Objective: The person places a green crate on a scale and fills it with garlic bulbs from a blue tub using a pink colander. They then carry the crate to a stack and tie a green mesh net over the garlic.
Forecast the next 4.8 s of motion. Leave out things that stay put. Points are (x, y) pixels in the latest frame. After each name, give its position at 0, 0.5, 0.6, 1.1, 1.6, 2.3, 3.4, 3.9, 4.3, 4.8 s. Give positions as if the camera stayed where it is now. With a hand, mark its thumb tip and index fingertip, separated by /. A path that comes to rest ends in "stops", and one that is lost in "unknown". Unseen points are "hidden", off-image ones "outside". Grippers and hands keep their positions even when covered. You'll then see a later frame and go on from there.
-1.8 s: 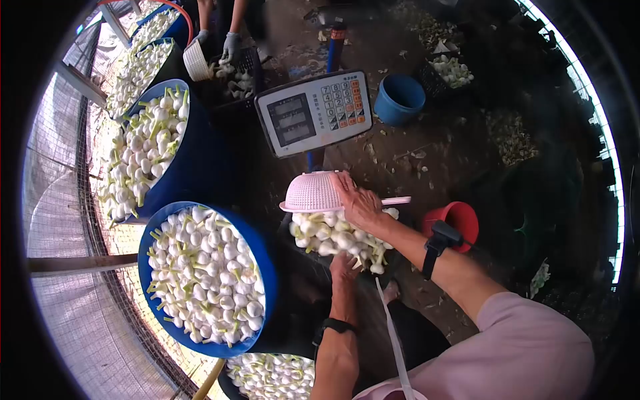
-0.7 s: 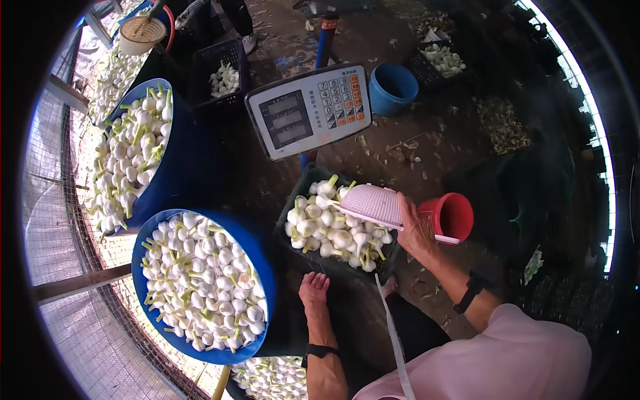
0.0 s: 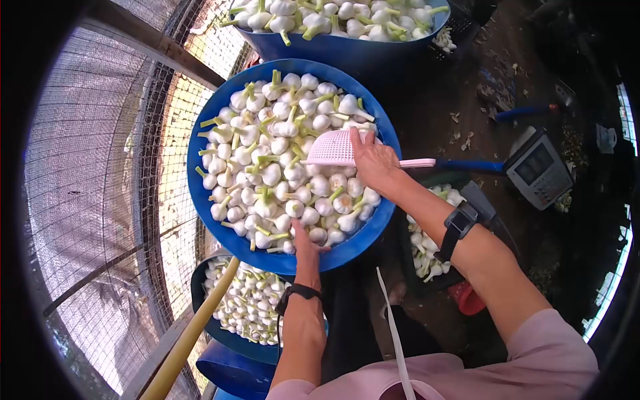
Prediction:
pink plastic colander: (338, 150) (333, 153) (338, 163) (344, 159) (475, 237) (495, 271) (483, 275) (485, 272) (485, 278) (447, 262)
left hand: (292, 220)/(303, 226) (299, 204)/(315, 204) (304, 200)/(318, 194) (288, 165)/(294, 165) (437, 245)/(426, 231) (437, 266)/(431, 266) (447, 292)/(439, 282) (445, 286)/(441, 284) (465, 301)/(456, 298) (438, 297)/(433, 281)
right hand: (361, 162)/(356, 131) (353, 155)/(351, 137) (358, 163)/(359, 160) (366, 178)/(366, 158) (483, 272)/(485, 247) (487, 293)/(484, 293) (482, 301)/(491, 292) (477, 298)/(477, 294) (474, 304)/(470, 302) (459, 307)/(455, 302)

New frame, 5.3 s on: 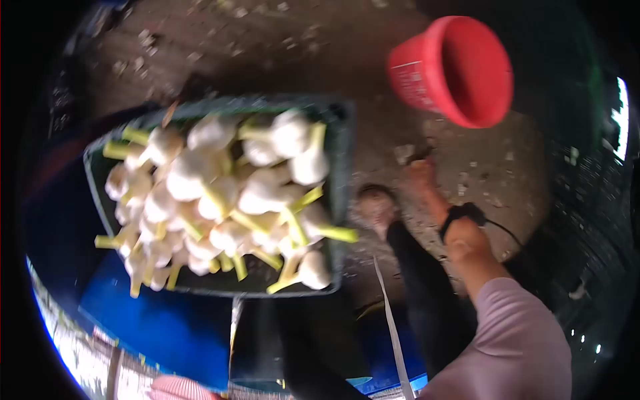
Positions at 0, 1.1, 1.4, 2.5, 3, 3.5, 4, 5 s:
pink plastic colander: (183, 390) outside outside outside outside outside outside outside
white garlic bulb with stem: hidden hidden hidden hidden hidden hidden (108, 287) (125, 330)
left hand: outside/(210, 394) outside outside outside outside outside outside outside
right hand: (405, 164)/(419, 157) (138, 261)/(125, 245) (144, 258)/(129, 239) (137, 222)/(146, 221) (69, 102)/(97, 88) (130, 211)/(119, 187) (121, 302)/(123, 298) (145, 356)/(158, 351)

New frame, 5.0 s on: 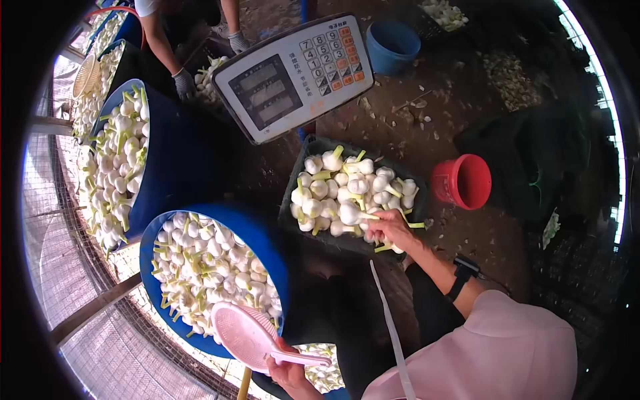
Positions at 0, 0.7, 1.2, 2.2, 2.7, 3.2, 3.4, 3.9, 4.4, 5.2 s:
pink plastic colander: (247, 336) (250, 335) (256, 328) (253, 333) (245, 332) (245, 346) (243, 342) (251, 321) (250, 332) (249, 337)
white garlic bulb with stem: (349, 213) (355, 232) (359, 242) (339, 263) (339, 253) (297, 286) (327, 257) (410, 188) hidden hidden
right hand: (367, 222)/(365, 227) (327, 214)/(325, 207) (374, 246)/(371, 246) (359, 260)/(359, 262) (361, 255)/(357, 255) (320, 276)/(317, 278) (349, 254)/(344, 255) (399, 204)/(404, 200) (377, 189)/(377, 185) (365, 192)/(346, 184)

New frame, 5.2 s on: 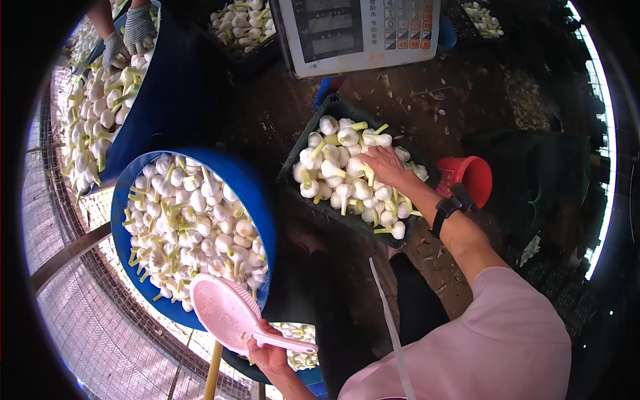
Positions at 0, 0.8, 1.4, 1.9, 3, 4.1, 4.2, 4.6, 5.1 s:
pink plastic colander: (228, 313) (202, 300) (199, 334) (197, 332) (195, 326) (204, 297) (202, 299) (202, 302) (197, 284)
white garlic bulb with short stem: hidden (260, 313) (228, 333) (223, 335) (226, 330) (277, 317) (275, 317) (267, 317) hidden
white garlic bulb with long green stem: hidden hidden (208, 201) (210, 204) (192, 236) (383, 201) hidden hidden hidden
left hand: (253, 336)/(257, 320) (234, 323)/(240, 300) (215, 344)/(213, 326) (212, 345)/(209, 328) (212, 340)/(211, 321) (247, 332)/(254, 300) (247, 333)/(252, 301) (240, 333)/(246, 303) (216, 315)/(239, 299)
right hand: (382, 168)/(363, 155) (271, 327)/(248, 293) (215, 216)/(215, 210) (206, 197)/(205, 193) (192, 216)/(192, 213) (388, 190)/(385, 192) (388, 209)/(386, 211) (374, 229)/(372, 232) (387, 237)/(385, 238)

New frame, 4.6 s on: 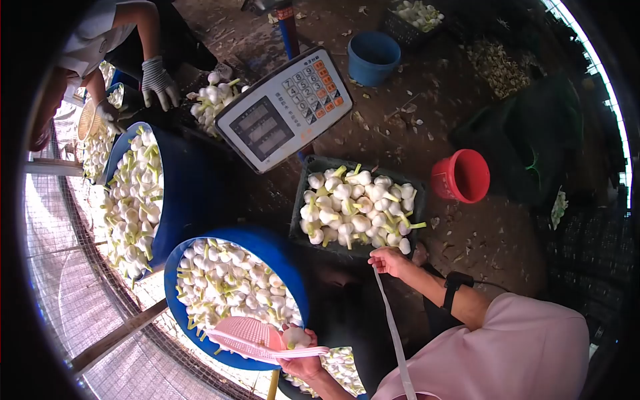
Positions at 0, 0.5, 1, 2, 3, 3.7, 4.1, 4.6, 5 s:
pink plastic colander: (250, 339) (247, 330) (257, 321) stops
left hand: (276, 352)/(278, 330) (262, 348)/(280, 334) (334, 301)/(342, 295) (373, 246)/(384, 234) (325, 217)/(316, 214) (318, 172)/(310, 177) (348, 235)/(345, 229) (381, 250)/(378, 244) (374, 261)/(371, 257)
right hand: (372, 253)/(372, 255) (387, 256)/(387, 257) (425, 240)/(425, 242) (397, 195)/(396, 188) (427, 141)/(431, 139) (423, 228)/(424, 224) (403, 201)/(404, 198) (409, 247)/(410, 245) (379, 246)/(380, 245)

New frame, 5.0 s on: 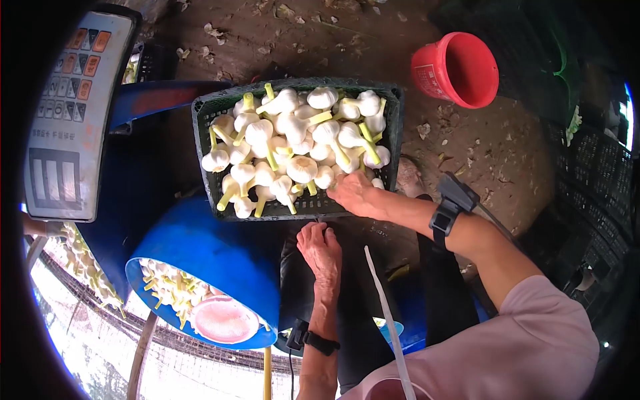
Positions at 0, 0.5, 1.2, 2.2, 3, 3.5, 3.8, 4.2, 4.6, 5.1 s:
dark green plastic crate: (298, 150) (298, 150) (298, 150) (298, 150) (478, 196) (561, 228) (584, 268) (549, 281) (555, 261) (593, 172)
left hand: (330, 231)/(325, 225) (288, 223)/(278, 214) (227, 161)/(211, 147) (199, 165)/(196, 160) unknown
right hand: (339, 197)/(340, 195) (343, 205)/(341, 199) (394, 197)/(391, 186) (406, 166)/(408, 161) unknown

